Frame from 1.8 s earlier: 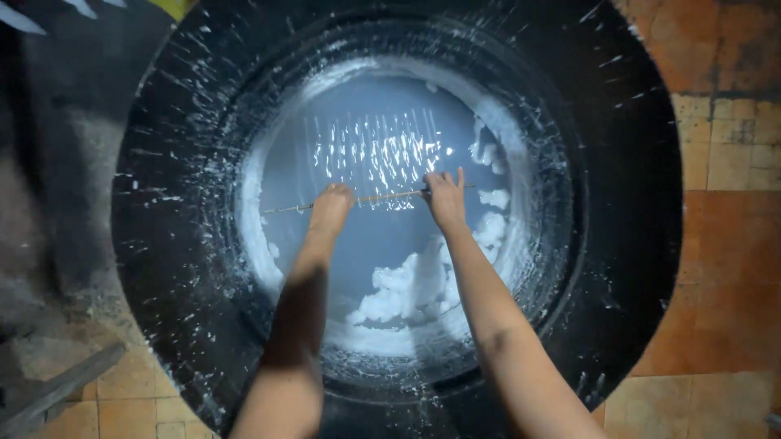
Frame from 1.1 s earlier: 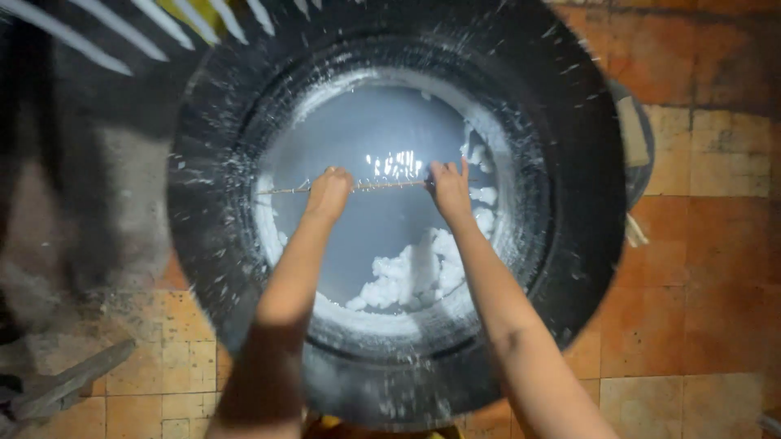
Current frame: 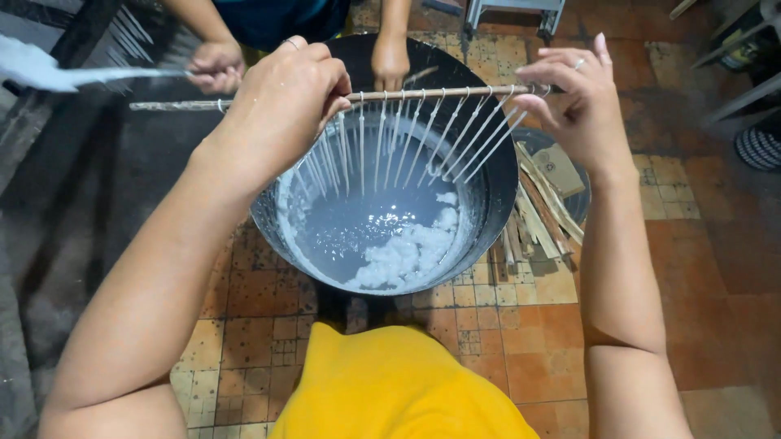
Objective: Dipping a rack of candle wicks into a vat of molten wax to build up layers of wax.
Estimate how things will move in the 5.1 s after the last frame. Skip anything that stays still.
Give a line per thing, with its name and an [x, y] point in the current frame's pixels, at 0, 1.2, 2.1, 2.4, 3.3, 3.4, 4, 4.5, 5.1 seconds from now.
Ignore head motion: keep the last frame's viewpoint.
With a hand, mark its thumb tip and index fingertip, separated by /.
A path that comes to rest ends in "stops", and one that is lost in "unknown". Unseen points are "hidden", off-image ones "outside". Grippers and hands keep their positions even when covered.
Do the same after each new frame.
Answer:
wooden rod with hanging candle wicks: [372, 96] [360, 100] [364, 160] [363, 136] [368, 197] [368, 189] [369, 84] [370, 43] [363, 51]
left hand: [344, 102]/[337, 95] [341, 105]/[334, 99] [350, 163]/[346, 160] [349, 137]/[345, 137] [349, 196]/[351, 197] [349, 188]/[350, 188] [346, 88]/[344, 86] [331, 50]/[328, 51] [306, 63]/[291, 33]
right hand: [514, 103]/[521, 77] [507, 103]/[514, 76] [429, 155]/[432, 149] [412, 132]/[415, 128] [404, 198]/[408, 194] [405, 189]/[409, 185] [457, 83]/[463, 74] [479, 41]/[488, 33] [478, 42]/[484, 40]

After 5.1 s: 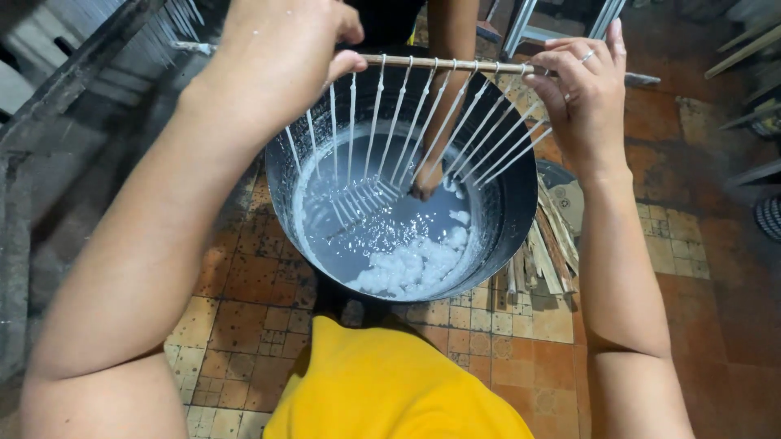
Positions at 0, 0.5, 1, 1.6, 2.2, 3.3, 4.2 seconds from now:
wooden rod with hanging candle wicks: [415, 62] [421, 71] [422, 135] [394, 158] [376, 207] [391, 86] [276, 97]
left hand: [359, 64]/[350, 34] [385, 77]/[385, 38] [428, 141]/[418, 127] [392, 158]/[391, 158] [372, 205]/[374, 206] [396, 94]/[388, 85] [272, 103]/[262, 103]
right hand: [527, 70]/[533, 69] [534, 80]/[540, 76] [521, 144]/[522, 132] [444, 205]/[445, 190] [407, 224]/[412, 208] [442, 242]/[449, 224] [379, 269]/[369, 263]

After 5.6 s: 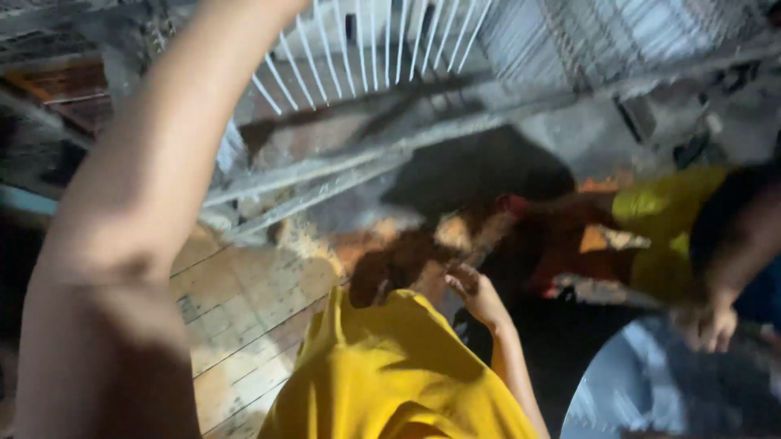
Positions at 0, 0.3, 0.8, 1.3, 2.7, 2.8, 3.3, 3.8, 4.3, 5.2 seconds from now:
wooden rod with hanging candle wicks: [360, 30] outside [322, 62] [330, 75] [326, 58] stops
wooden rod with hanging candle wicks: hidden hidden hidden hidden [540, 12] [540, 12] [536, 12] [524, 13] [519, 27] [494, 10]
left hand: [321, 12]/[312, 9] [327, 6]/[317, 4] [322, 61]/[317, 61] [338, 75]/[335, 84] [533, 65]/[530, 64] [543, 60]/[534, 60] [554, 40]/[545, 47] [546, 29]/[535, 38] [545, 31]/[532, 39] outside/[500, 1]
right hand: [444, 280]/[441, 271] [446, 228]/[440, 220] [403, 184]/[398, 176] [392, 176]/[395, 169] [581, 62]/[590, 51] [583, 49]/[594, 37] [567, 40]/[577, 28] [551, 44]/[560, 32] [552, 42]/[561, 30] [571, 77]/[579, 63]

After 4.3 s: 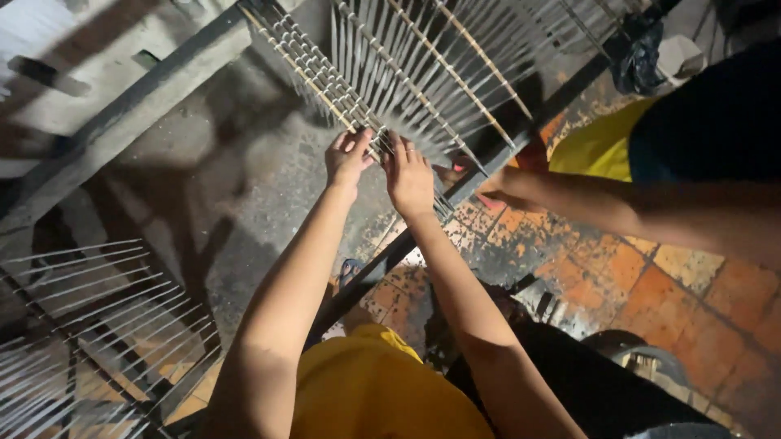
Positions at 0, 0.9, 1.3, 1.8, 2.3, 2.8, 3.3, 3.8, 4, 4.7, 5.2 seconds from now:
wooden rod with hanging candle wicks: [338, 115] [276, 171] [165, 380] outside outside outside outside outside outside outside outside
left hand: [372, 127]/[363, 130] [284, 186]/[273, 173] outside outside outside outside outside outside outside outside outside
right hand: [385, 155]/[391, 132] [417, 266]/[420, 250] [399, 430]/[399, 415] outside outside outside outside outside outside outside outside

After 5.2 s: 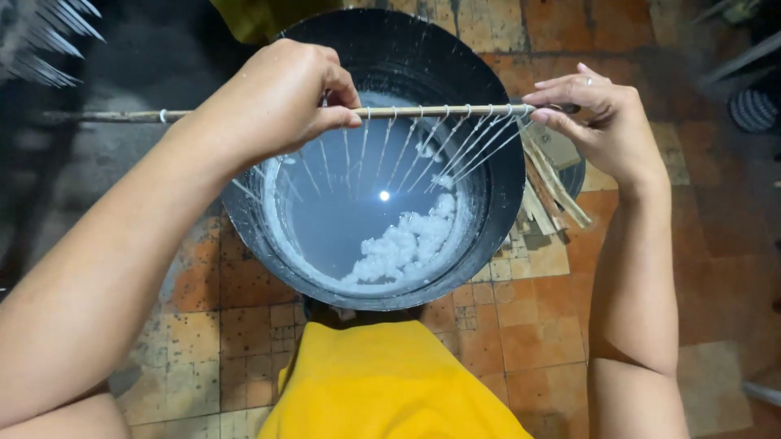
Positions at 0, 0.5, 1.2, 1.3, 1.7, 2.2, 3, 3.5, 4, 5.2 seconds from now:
wooden rod with hanging candle wicks: [305, 113] [343, 123] [360, 199] [359, 199] [359, 201] [361, 216] [368, 167] [348, 123] [344, 129] [363, 134]
left hand: [360, 127]/[352, 116] [348, 128]/[344, 125] [362, 200]/[359, 199] [361, 201]/[359, 200] [360, 202]/[357, 203] [367, 214]/[365, 214] [377, 174]/[371, 169] [285, 116]/[280, 79] [226, 143]/[224, 127] [261, 152]/[257, 134]
right hand: [531, 122]/[528, 103] [455, 159]/[457, 133] [409, 198]/[411, 183] [406, 206]/[409, 189] [404, 215]/[407, 203] [410, 205]/[412, 193] [414, 171]/[411, 152] [450, 127]/[442, 114] [454, 126]/[449, 117] [462, 139]/[457, 129]

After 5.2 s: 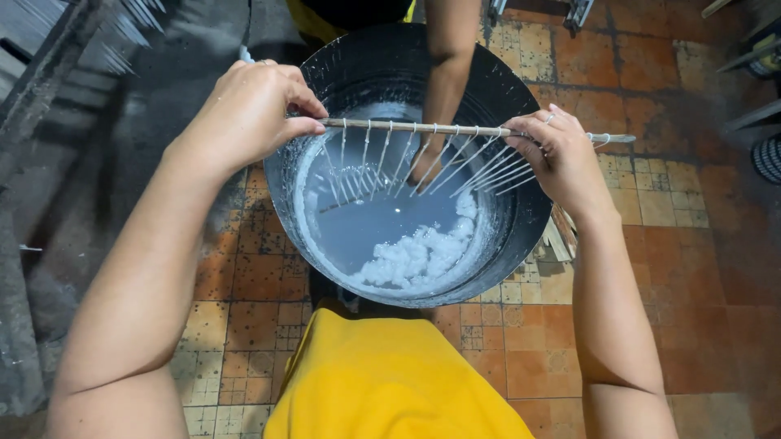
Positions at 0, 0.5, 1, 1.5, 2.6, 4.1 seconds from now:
wooden rod with hanging candle wicks: [417, 127] [415, 131] [411, 153] [403, 137] [391, 189] [415, 114]
left hand: [323, 133]/[321, 116] [342, 143]/[342, 115] [420, 165]/[416, 157] [397, 143]/[393, 142] [386, 191]/[387, 193] [428, 123]/[417, 97]
right hand: [508, 141]/[504, 132] [497, 144]/[494, 135] [489, 165]/[484, 154] [451, 190]/[450, 169] [423, 220]/[424, 213] [504, 125]/[498, 115]

